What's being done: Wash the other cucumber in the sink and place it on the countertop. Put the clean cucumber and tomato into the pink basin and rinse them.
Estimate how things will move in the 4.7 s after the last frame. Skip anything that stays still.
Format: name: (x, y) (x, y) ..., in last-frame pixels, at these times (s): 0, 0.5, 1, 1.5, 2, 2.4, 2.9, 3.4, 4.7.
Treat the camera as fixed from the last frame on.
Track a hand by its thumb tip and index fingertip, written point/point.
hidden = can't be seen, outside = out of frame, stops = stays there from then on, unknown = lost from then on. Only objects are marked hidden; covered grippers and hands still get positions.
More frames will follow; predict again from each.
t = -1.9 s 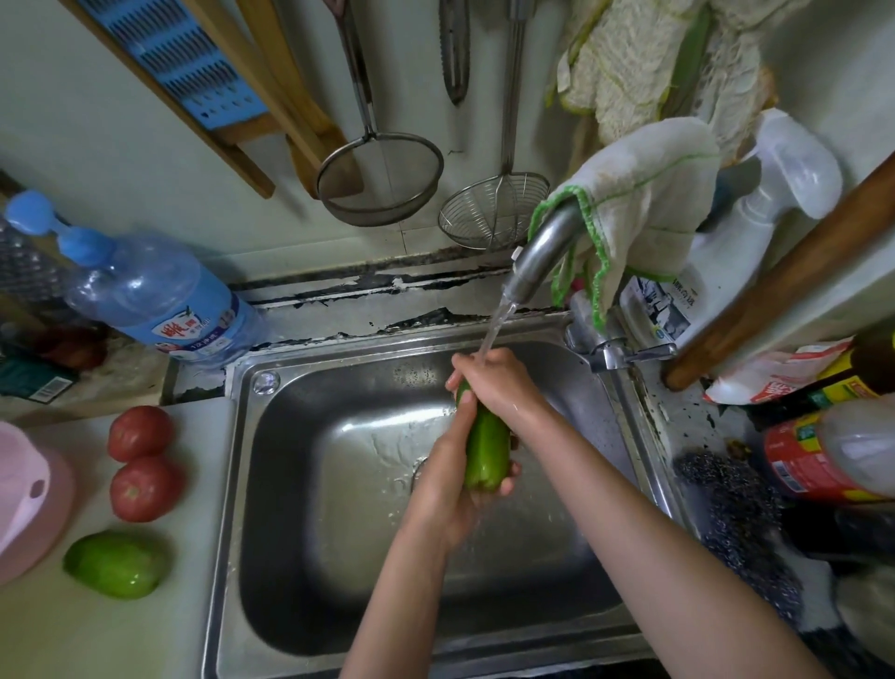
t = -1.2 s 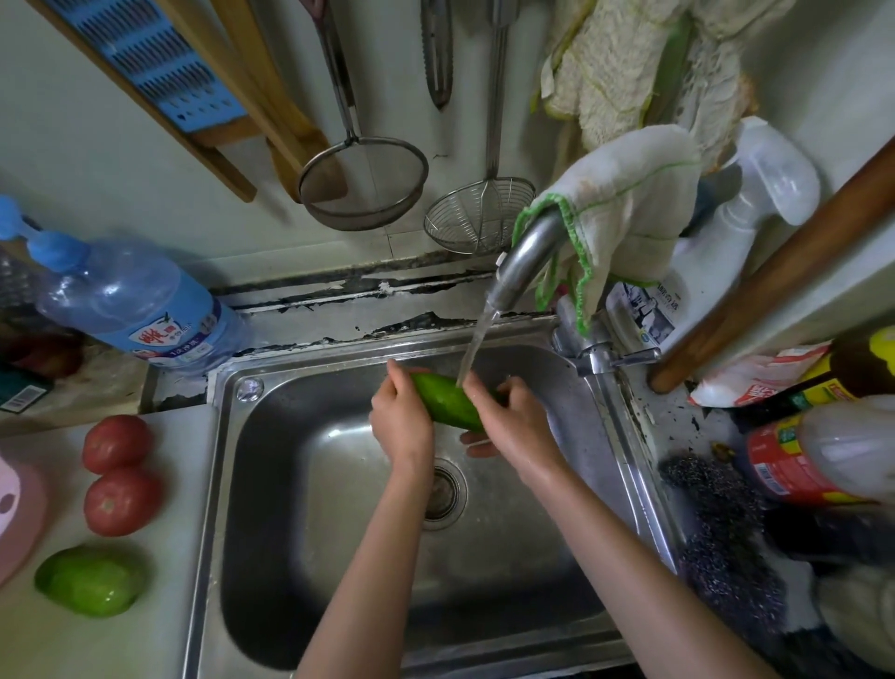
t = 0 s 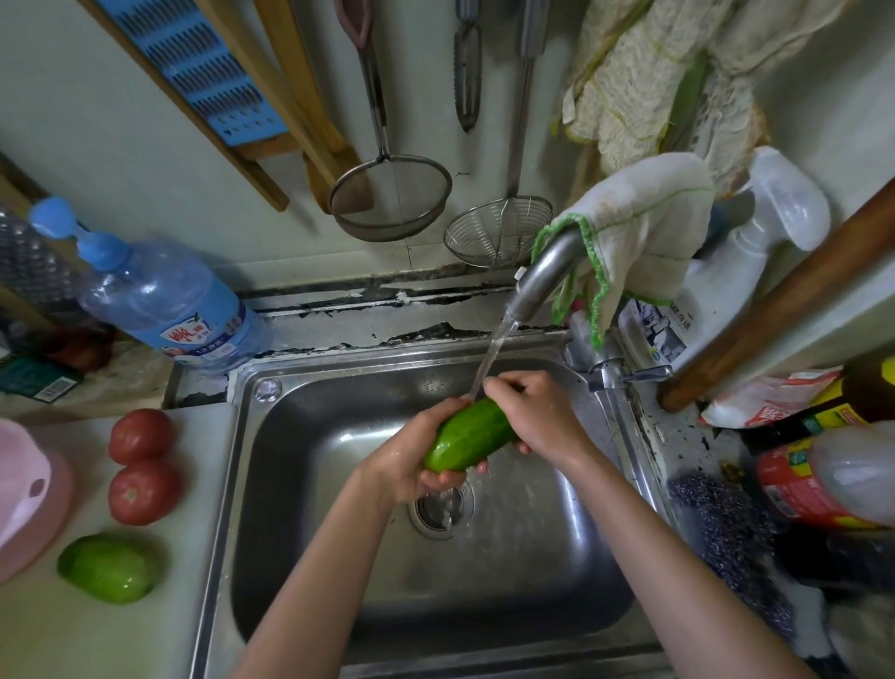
long green cucumber: (471, 434) (476, 422) (471, 422) (469, 409) (472, 431) (468, 425) (480, 411) (473, 443) (395, 514)
metal faucet handle: (645, 374) (645, 374) (645, 374) (645, 374) (645, 374) (645, 374) (645, 374) (648, 376) (637, 390)
left hand: (476, 402)/(497, 442) (452, 407)/(471, 420) (444, 418)/(487, 436) (433, 402)/(443, 430) (449, 413)/(487, 435) (445, 400)/(484, 423) (466, 391)/(504, 399) (468, 409)/(475, 430) (353, 544)/(357, 511)
right hand: (485, 384)/(490, 412) (459, 352)/(462, 365) (451, 343)/(449, 373) (468, 348)/(470, 360) (457, 349)/(458, 371) (468, 377)/(474, 349) (604, 402)/(602, 388) (627, 369)/(630, 375) (368, 499)/(392, 463)

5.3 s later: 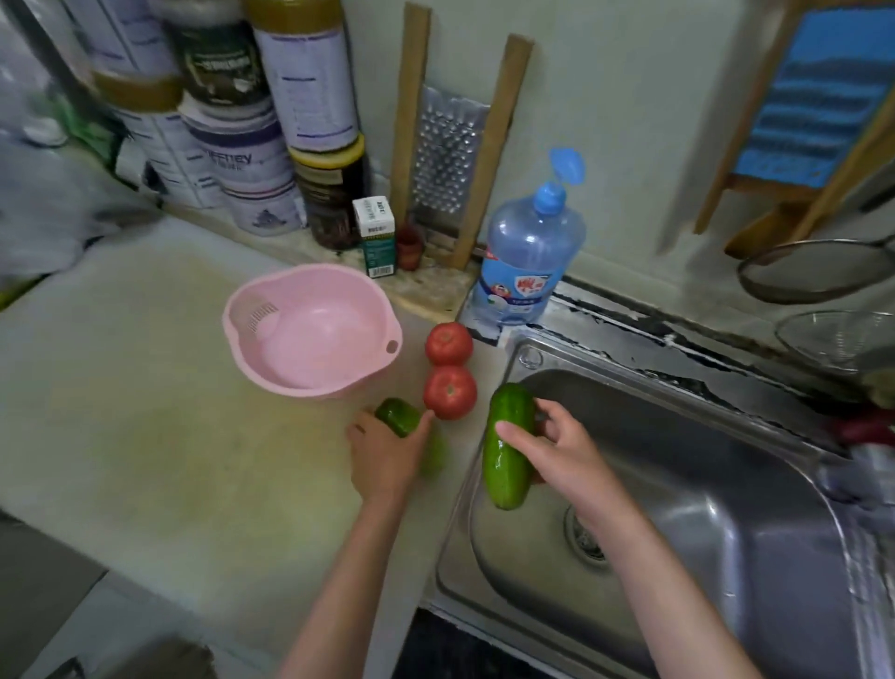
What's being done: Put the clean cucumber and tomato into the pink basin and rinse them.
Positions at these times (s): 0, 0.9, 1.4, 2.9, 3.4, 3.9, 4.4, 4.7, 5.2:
long green cucumber: (509, 445) (330, 323) (326, 330) hidden (780, 545) (867, 553) (860, 539) (845, 532) (805, 511)
short green cucumber: (410, 431) (295, 314) (282, 327) (446, 421) (672, 510) (768, 526) (765, 505) (749, 492) (730, 476)
red tomato: (449, 344) (449, 344) (449, 344) (493, 390) (713, 487) (798, 492) (797, 478) (786, 472) (773, 475)
red tomato: (450, 392) (450, 392) (450, 392) (484, 443) (672, 543) (738, 549) (736, 531) (732, 526) (709, 537)
pink plastic basin: (313, 332) (313, 332) (313, 332) (490, 422) (680, 500) (750, 508) (749, 489) (744, 488) (725, 499)
left hand: (429, 412)/(367, 414) (303, 315)/(290, 301) (259, 319)/(240, 287) (457, 481)/(446, 403) (686, 570)/(681, 503) (793, 586)/(770, 506) (786, 564)/(767, 489) (772, 550)/(747, 476) (751, 543)/(716, 457)
right hand: (494, 424)/(512, 400) (311, 316)/(340, 292) (352, 301)/(352, 291) (467, 418)/(506, 361) outside outside outside outside (791, 435)/(765, 442)

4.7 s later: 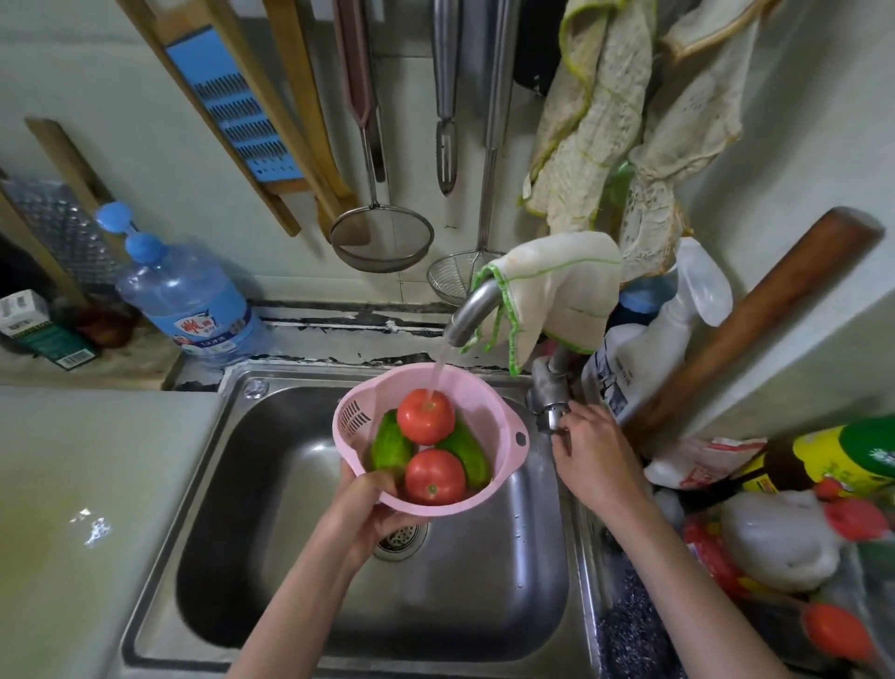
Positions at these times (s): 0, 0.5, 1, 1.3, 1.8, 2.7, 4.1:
long green cucumber: (466, 451) (426, 446) hidden hidden hidden (432, 435) (456, 411)
short green cucumber: (390, 447) (378, 438) (378, 432) (373, 430) (394, 452) (382, 429) (412, 436)
red tomato: (425, 416) (434, 416) (412, 414) (400, 418) (400, 397) (435, 386) (377, 416)
red tomato: (435, 477) (408, 492) (409, 484) (404, 489) (433, 492) (413, 489) (458, 476)
pink plastic basin: (429, 440) (405, 446) (405, 435) (411, 429) (434, 446) (410, 438) (426, 436)
metal faucet handle: (579, 419) (567, 403) stops
left hand: (400, 493)/(392, 432) (377, 495)/(371, 425) (378, 484)/(369, 419) (390, 473)/(376, 413) (397, 489)/(403, 440) (379, 490)/(377, 416) (402, 496)/(413, 455)
right hand: (558, 429)/(559, 416) (426, 381)/(429, 393) (404, 386)/(427, 395) (373, 442)/(426, 380) (396, 383)/(410, 378) (468, 355)/(432, 382) (484, 404)/(481, 394)

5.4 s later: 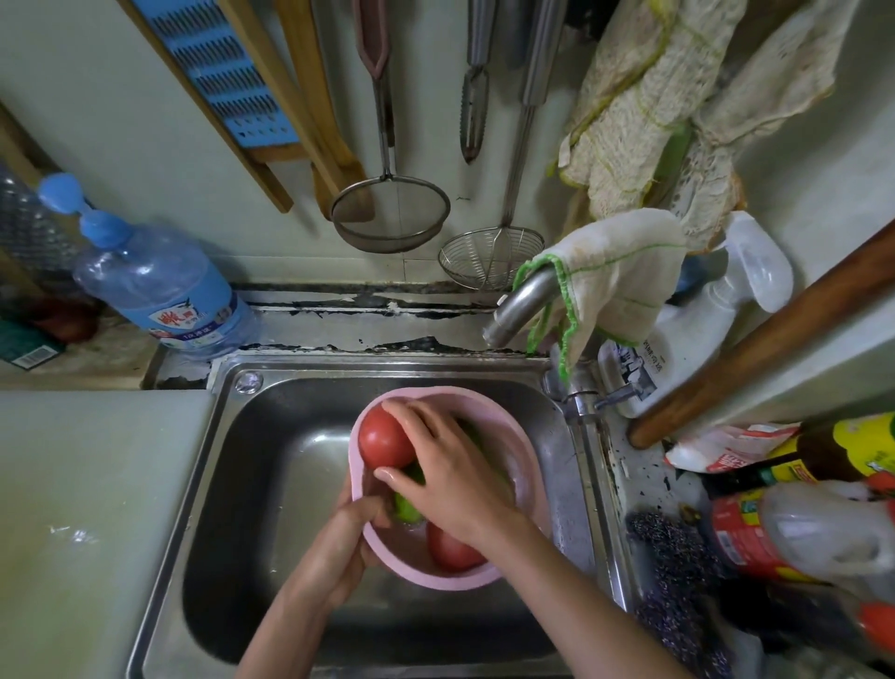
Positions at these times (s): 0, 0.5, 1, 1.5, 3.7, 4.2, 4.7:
long green cucumber: hidden (443, 434) (465, 478) (473, 464) hidden hidden (247, 575)
short green cucumber: (407, 497) (394, 472) (418, 559) (437, 552) hidden hidden (183, 633)
red tomato: (387, 437) (412, 484) (407, 517) (415, 510) (399, 574) (381, 578) (231, 659)
red tomato: (454, 543) (446, 543) (453, 573) (468, 551) (439, 542) (446, 559) (321, 632)
pink plastic basin: (447, 486) (429, 486) (447, 526) (461, 515) hidden (430, 547) (266, 589)
left hand: (395, 525)/(413, 467) (375, 519)/(399, 491) (374, 511)/(406, 517) (401, 510)/(431, 522) unknown
right hand: (376, 470)/(386, 400) (398, 476)/(410, 421) (376, 515)/(413, 483) (378, 504)/(436, 475) (356, 604)/(412, 568) (330, 634)/(380, 579) (197, 665)/(205, 554)

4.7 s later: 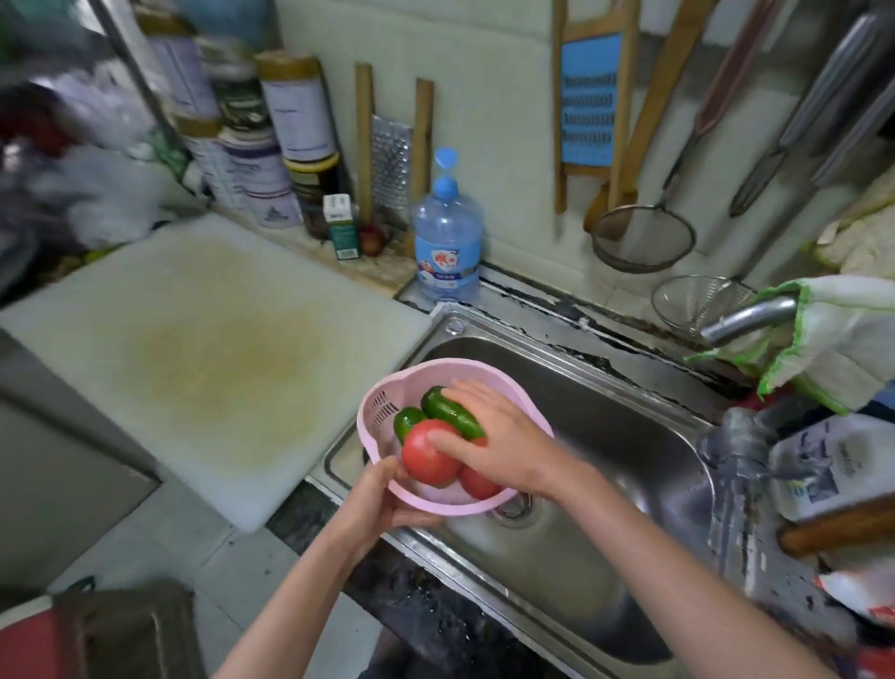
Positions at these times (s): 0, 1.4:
long green cucumber: (454, 414) (332, 291)
short green cucumber: (408, 424) (295, 293)
red tomato: (432, 452) (293, 315)
red tomato: (481, 479) (330, 328)
pink plastic basin: (453, 435) (319, 304)
left hand: (411, 473)/(430, 464) (272, 308)/(276, 301)
right hand: (426, 435)/(437, 388) (355, 311)/(381, 302)

